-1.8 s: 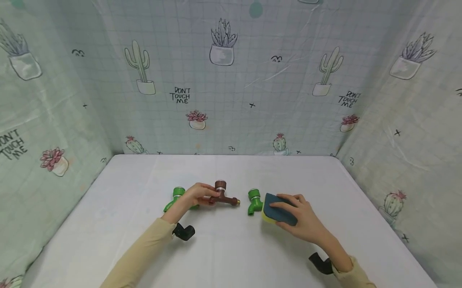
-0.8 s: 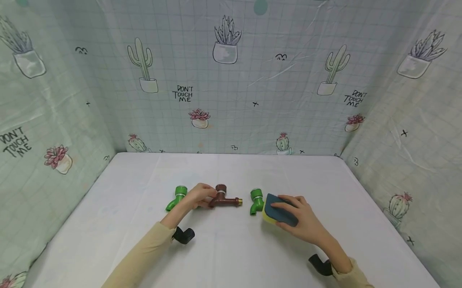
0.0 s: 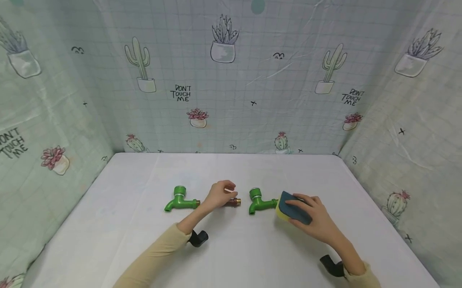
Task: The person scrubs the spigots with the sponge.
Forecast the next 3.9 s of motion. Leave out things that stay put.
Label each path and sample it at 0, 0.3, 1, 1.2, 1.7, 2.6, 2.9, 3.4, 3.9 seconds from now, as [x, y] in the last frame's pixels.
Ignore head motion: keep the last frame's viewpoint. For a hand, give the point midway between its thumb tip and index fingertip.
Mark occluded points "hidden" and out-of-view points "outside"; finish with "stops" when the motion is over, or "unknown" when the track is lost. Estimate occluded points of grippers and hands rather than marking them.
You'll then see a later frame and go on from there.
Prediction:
blue and yellow sponge: [293, 208] [301, 211] [303, 213] [303, 212] [302, 212] [285, 205] [278, 202] [280, 198] [281, 197]
green spigot: [258, 204] [258, 204] [262, 204] [262, 204] [262, 205] [258, 202] [255, 200] [254, 196] [254, 194]
left hand: [235, 192] [252, 196] [264, 205] [262, 206] [263, 204] [260, 198] [258, 199] [257, 193] [257, 189]
right hand: [287, 213] [295, 216] [297, 217] [297, 217] [296, 217] [278, 211] [269, 209] [272, 205] [275, 204]

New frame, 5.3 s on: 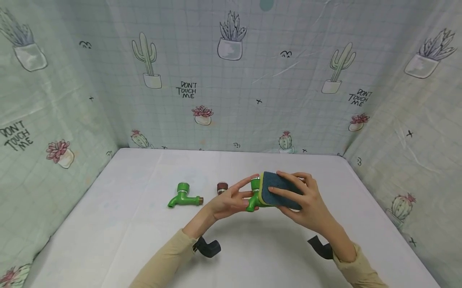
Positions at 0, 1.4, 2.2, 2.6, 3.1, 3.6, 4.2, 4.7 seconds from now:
blue and yellow sponge: [280, 190] [270, 207] [270, 195] [274, 194] [268, 203] [263, 211] [276, 196] [274, 200]
green spigot: [256, 198] [253, 189] [255, 210] [252, 201] [249, 191] [250, 191] [248, 198] [247, 200]
left hand: [252, 189] [248, 180] [249, 186] [244, 186] [242, 183] [238, 183] stops
right hand: [272, 200] [263, 217] [261, 203] [267, 200] [260, 212] [254, 220] [268, 203] [264, 208]

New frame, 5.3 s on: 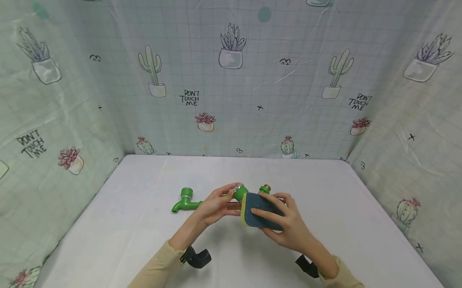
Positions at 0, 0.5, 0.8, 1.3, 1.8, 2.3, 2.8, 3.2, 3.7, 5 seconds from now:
blue and yellow sponge: [262, 211] [272, 202] [280, 194] [277, 193] [269, 201] [277, 195] [275, 200] [278, 201] [279, 196] [265, 202]
green spigot: [243, 195] [247, 204] [250, 201] [251, 198] [249, 198] [253, 198] [256, 199] [258, 204] [257, 201] [247, 201]
left hand: [237, 188] [237, 190] [236, 190] [237, 187] [235, 188] [239, 190] [240, 197] [249, 206] [248, 207] [246, 203]
right hand: [254, 220] [265, 208] [275, 199] [274, 199] [266, 207] [274, 201] [272, 203] [274, 202] [274, 197] [261, 208]

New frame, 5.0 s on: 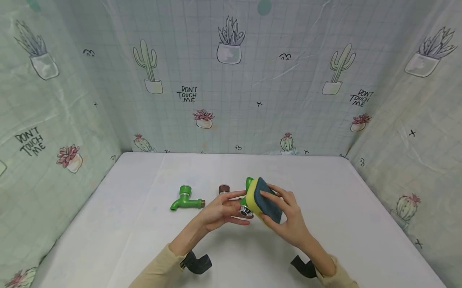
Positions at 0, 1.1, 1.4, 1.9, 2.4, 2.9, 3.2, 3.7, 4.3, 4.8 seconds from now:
blue and yellow sponge: [264, 200] [272, 202] [271, 201] [278, 207] [272, 190] [265, 193] [262, 202] [268, 206] [269, 211] [272, 213]
green spigot: [246, 199] [247, 195] [246, 193] [247, 195] [250, 201] [249, 205] [243, 194] [244, 196] [243, 206] [244, 210]
right hand: [260, 206] [263, 208] [262, 208] [271, 213] [266, 197] [257, 200] [258, 208] [261, 214] [261, 220] [265, 221]

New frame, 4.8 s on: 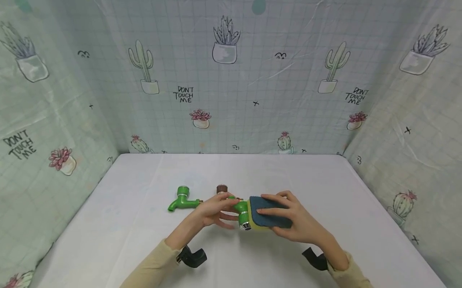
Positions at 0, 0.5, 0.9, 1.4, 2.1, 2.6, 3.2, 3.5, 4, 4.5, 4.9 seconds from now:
blue and yellow sponge: [269, 213] [278, 205] [274, 208] [273, 208] [268, 204] [267, 202] [267, 209] [266, 206] [274, 201] [263, 202] [257, 203]
green spigot: [242, 210] [240, 207] [238, 209] [240, 209] [240, 215] [237, 203] [238, 208] [237, 212] [235, 211] [240, 219] [244, 219]
left hand: [237, 202] [237, 207] [236, 207] [239, 203] [238, 209] [232, 197] [234, 202] [235, 204] [232, 203] [238, 209] [243, 211]
right hand: [263, 221] [271, 212] [267, 216] [265, 217] [262, 210] [267, 206] [268, 201] [265, 201] [267, 209] [257, 207] [252, 205]

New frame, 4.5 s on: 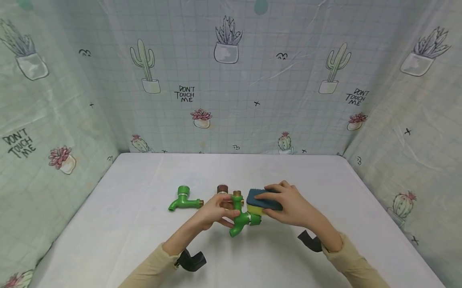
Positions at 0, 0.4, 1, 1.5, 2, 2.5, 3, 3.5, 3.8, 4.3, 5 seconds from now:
blue and yellow sponge: [264, 202] [258, 203] [264, 192] [259, 186] [256, 193] [260, 182] [267, 187] [287, 192] [296, 193] stops
green spigot: [241, 218] [245, 219] [242, 196] [239, 199] [242, 205] [235, 195] [237, 192] [242, 193] [254, 202] [269, 199] [269, 201]
left hand: [239, 209] [244, 211] [238, 200] [239, 205] [237, 214] [229, 196] [229, 189] [232, 192] [246, 197] [265, 195] [257, 201]
right hand: [258, 207] [253, 205] [259, 198] [254, 191] [251, 190] [261, 181] [268, 189] [288, 194] [297, 194] stops

